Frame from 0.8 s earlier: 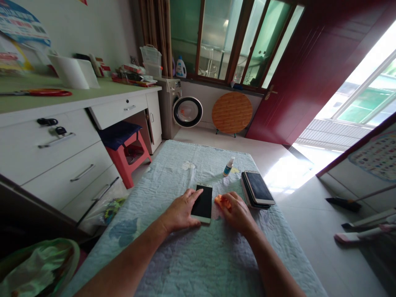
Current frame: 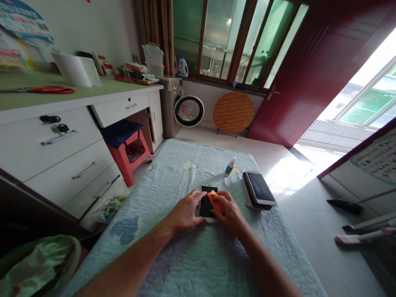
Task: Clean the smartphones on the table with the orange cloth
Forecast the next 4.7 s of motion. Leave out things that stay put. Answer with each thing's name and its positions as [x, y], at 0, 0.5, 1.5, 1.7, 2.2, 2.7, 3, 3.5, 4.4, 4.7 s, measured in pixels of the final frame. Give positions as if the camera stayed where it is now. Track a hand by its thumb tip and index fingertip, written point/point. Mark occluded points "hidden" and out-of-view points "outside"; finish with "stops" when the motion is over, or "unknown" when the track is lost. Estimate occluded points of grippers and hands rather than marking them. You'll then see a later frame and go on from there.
orange cloth: [215, 201] [213, 197] [216, 195] [211, 199] [211, 201] [210, 203] [209, 203] [215, 190] [216, 186] [211, 185]
right hand: [215, 210]/[211, 202] [218, 202]/[210, 199] [221, 202]/[214, 197] [214, 209]/[207, 212] [212, 206]/[207, 207] [208, 208]/[206, 209] [213, 210]/[207, 210] [215, 190]/[213, 193] [215, 184]/[214, 189] [211, 183]/[209, 188]

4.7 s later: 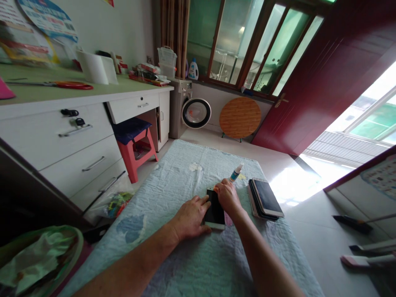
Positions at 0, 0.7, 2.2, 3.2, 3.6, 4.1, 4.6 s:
orange cloth: [217, 190] [210, 206] [217, 191] [218, 222] [217, 222] [220, 198] [223, 226]
left hand: [213, 233]/[214, 206] [213, 232]/[211, 196] stops
right hand: [217, 188]/[215, 192] [212, 210]/[209, 218] [217, 190]/[213, 193] [224, 226]/[218, 232] [220, 224]/[216, 230] [221, 199]/[217, 200] [228, 227]/[220, 231]

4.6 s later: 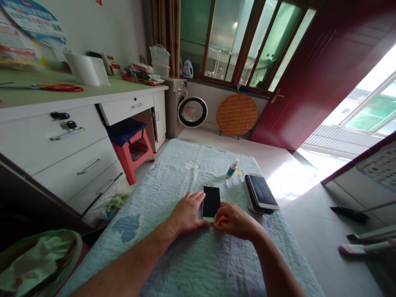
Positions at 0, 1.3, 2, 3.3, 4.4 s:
orange cloth: [219, 221] [207, 208] [223, 200] [211, 186] [215, 188]
right hand: [224, 223]/[216, 227] [208, 213]/[205, 214] [224, 201]/[221, 204] [211, 185]/[209, 188] [214, 187]/[211, 189]

